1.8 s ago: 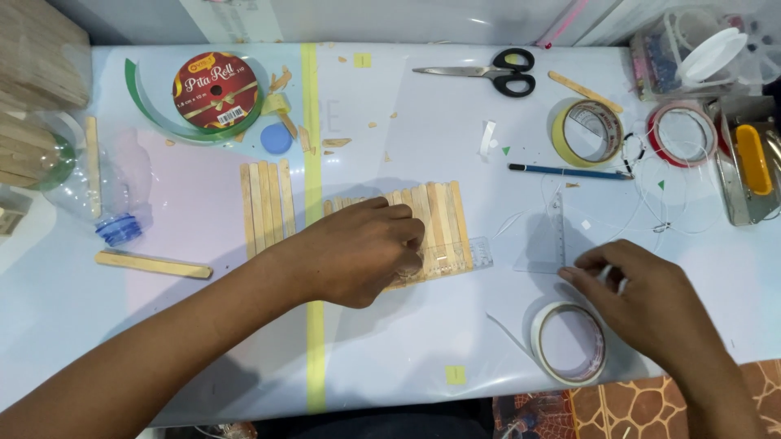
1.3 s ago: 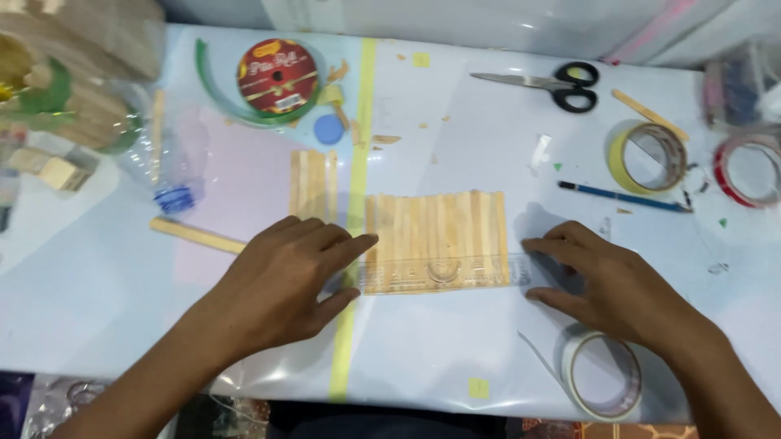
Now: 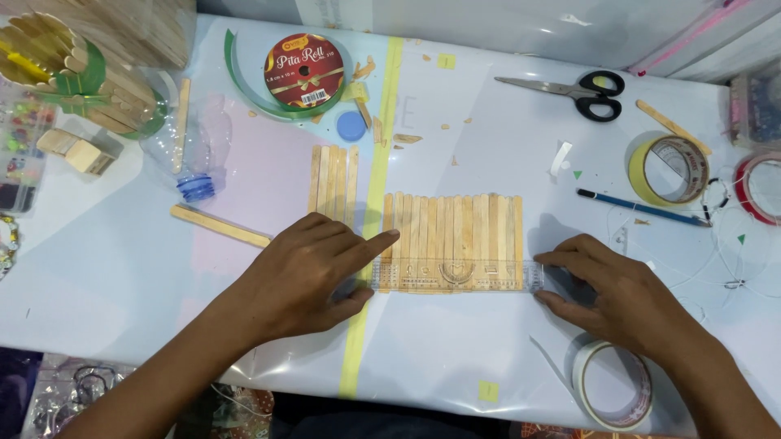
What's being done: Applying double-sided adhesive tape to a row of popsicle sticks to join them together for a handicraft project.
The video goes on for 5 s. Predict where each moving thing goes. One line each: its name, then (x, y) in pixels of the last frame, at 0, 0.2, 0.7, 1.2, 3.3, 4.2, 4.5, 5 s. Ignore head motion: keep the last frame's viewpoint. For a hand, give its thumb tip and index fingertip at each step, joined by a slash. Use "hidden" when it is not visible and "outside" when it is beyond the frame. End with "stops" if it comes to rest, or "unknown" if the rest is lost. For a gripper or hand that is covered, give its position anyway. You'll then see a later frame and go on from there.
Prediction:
clear plastic straight ruler: (456, 276) (458, 275) (465, 274) (467, 273) (473, 266) (468, 261) (470, 265) (465, 266)
clear plastic set square: (616, 241) (616, 241) (616, 241) (616, 241) (710, 265) (637, 280) (610, 285) (473, 330)
left hand: (365, 282)/(395, 236) (370, 279)/(395, 262) (425, 259)/(428, 279) (419, 258)/(422, 281) (424, 253)/(415, 266) (423, 259)/(437, 266) (421, 252)/(430, 270) (424, 252)/(441, 277)
right hand: (544, 300)/(537, 260) (546, 302)/(539, 259) (616, 316)/(613, 284) (645, 360)/(644, 327) (628, 283)/(629, 273) unknown

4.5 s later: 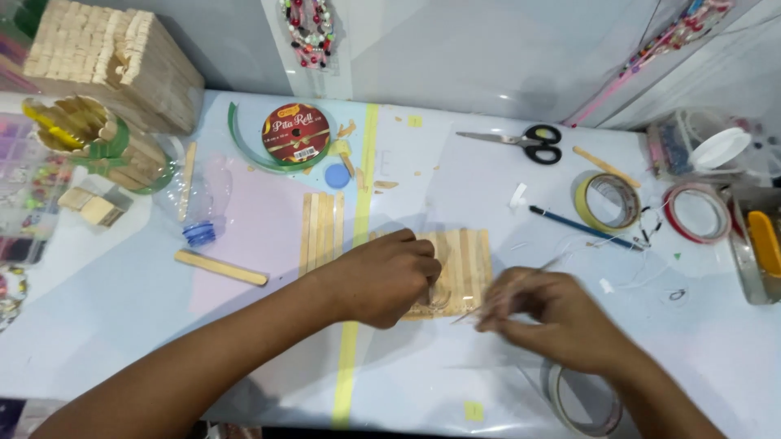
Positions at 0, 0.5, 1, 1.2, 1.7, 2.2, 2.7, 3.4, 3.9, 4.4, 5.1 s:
clear plastic set square: (512, 290) (436, 331) (435, 321) (435, 320) (421, 326) (416, 323) stops
left hand: (399, 289)/(408, 304) (401, 289)/(418, 311) (406, 303)/(420, 306) (407, 303)/(420, 307) (405, 306)/(416, 305) (403, 301)/(414, 294) (404, 300)/(415, 294) (383, 281)/(402, 272) (347, 277)/(369, 254) (352, 280)/(375, 256) (351, 278)/(375, 257)
right hand: (491, 322)/(499, 320) (430, 340)/(430, 337) (428, 324)/(423, 323) (429, 323)/(423, 322) (416, 328)/(410, 325) (410, 323)/(403, 321) stops

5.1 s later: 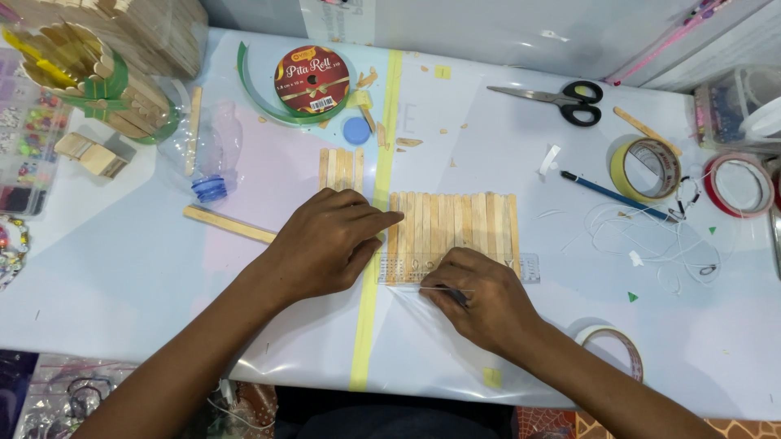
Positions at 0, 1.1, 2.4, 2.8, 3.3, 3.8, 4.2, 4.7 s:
clear plastic straight ruler: (454, 268) (455, 267) (471, 262) (470, 264) (478, 284) (499, 268) (469, 247) (592, 230)
clear plastic set square: (432, 288) (434, 286) (641, 228) (645, 233) (636, 238) (662, 245) stops
left hand: (372, 241)/(398, 219) (373, 242)/(398, 219) (388, 285)/(392, 242) (389, 285)/(388, 253) (392, 279)/(396, 271) (412, 249)/(420, 246) (398, 237)/(408, 229) (394, 269)/(390, 226)
right hand: (427, 287)/(422, 285) (429, 285)/(422, 284) (610, 273)/(613, 262) (611, 278)/(613, 262) (628, 278)/(628, 260) (669, 231)/(680, 215) (521, 265)/(515, 259) (602, 252)/(615, 235)

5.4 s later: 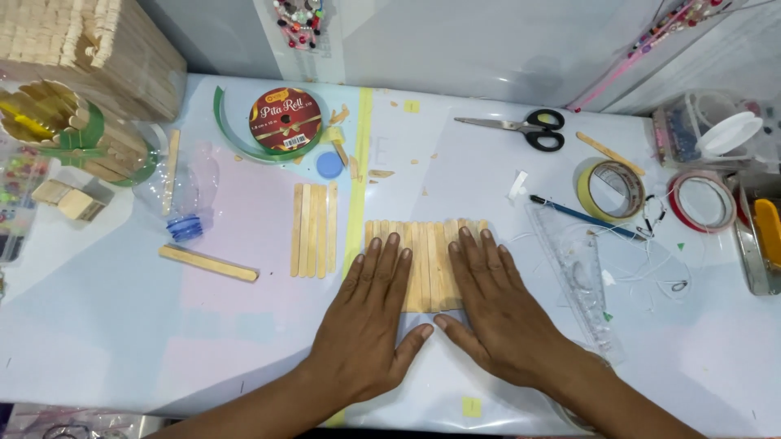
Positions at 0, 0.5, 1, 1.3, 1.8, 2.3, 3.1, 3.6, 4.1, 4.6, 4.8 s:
wide row of popsicle sticks: (428, 266) (433, 266) (434, 266) (434, 267) (438, 266) (438, 266) (441, 266) (444, 265) (438, 258) stops
left hand: (428, 325)/(407, 253) (446, 328)/(419, 252) (447, 336)/(428, 256) (446, 336)/(426, 255) (456, 348)/(439, 262) (455, 349)/(441, 261) (441, 341)/(429, 252) (449, 311)/(455, 248) (480, 336)/(488, 272) stops
right hand: (439, 320)/(451, 247) (438, 322)/(455, 250) (438, 325)/(457, 250) (439, 324)/(458, 250) (441, 329)/(461, 250) (438, 332)/(457, 251) (472, 330)/(488, 253) (511, 315)/(512, 274) (516, 303)/(511, 266) (504, 304)/(499, 271) (503, 305)/(499, 273)

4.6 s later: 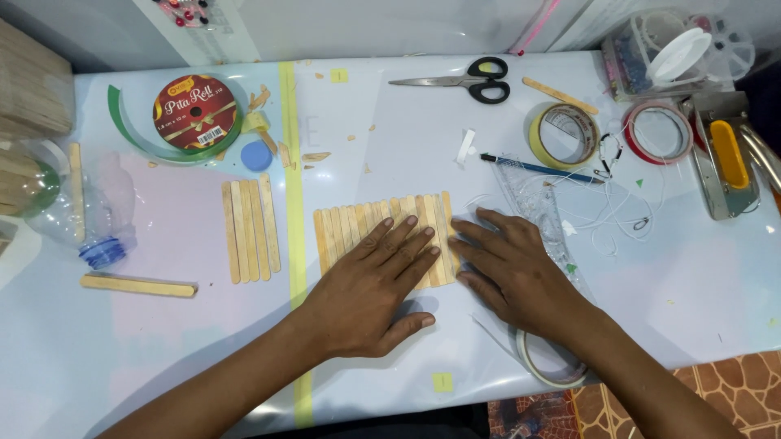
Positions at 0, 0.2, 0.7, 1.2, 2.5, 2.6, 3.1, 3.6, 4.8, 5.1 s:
clear plastic straight ruler: (541, 219) (541, 219) (541, 219) (541, 219) (385, 329) (381, 327) (385, 295) (385, 295) (397, 286) (396, 287)
left hand: (434, 321)/(436, 251) (434, 321)/(436, 251) (365, 241)/(378, 188) (318, 228)/(328, 176) (351, 360)/(343, 328) (338, 345)/(336, 334) (325, 315)/(320, 313) (325, 309)/(320, 308) (373, 286)/(382, 289) (379, 289)/(383, 290)
right hand: (459, 277)/(450, 244) (458, 278)/(450, 246) (447, 286)/(446, 228) (407, 293)/(402, 235) (463, 324)/(445, 309) (451, 320)/(437, 308) (457, 289)/(453, 278) stops

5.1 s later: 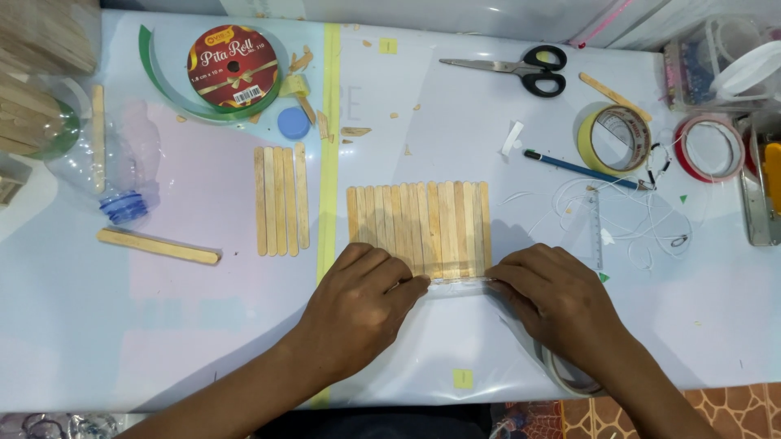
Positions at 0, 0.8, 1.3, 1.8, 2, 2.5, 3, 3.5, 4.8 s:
clear plastic straight ruler: (437, 280) (473, 274) (427, 305) (442, 290) (444, 289) (445, 289) (445, 286) (447, 288) (447, 292)
clear plastic set square: (585, 239) (585, 239) (585, 239) (585, 239) (585, 239) (585, 239) (585, 239) (585, 239) (613, 185)
left hand: (416, 280)/(421, 282) (453, 302)/(445, 290) (378, 368)/(381, 338) (430, 334)/(439, 285) (436, 335)/(441, 284) (441, 339)/(440, 284) (441, 341)/(440, 286) stops
right hand: (494, 284)/(488, 273) (481, 321)/(472, 299) (486, 299)/(474, 294) (470, 287)/(461, 278) (471, 285)/(462, 276) (463, 293)/(462, 276) (455, 193)/(427, 176) (587, 223)/(606, 220) (621, 188)/(603, 173)

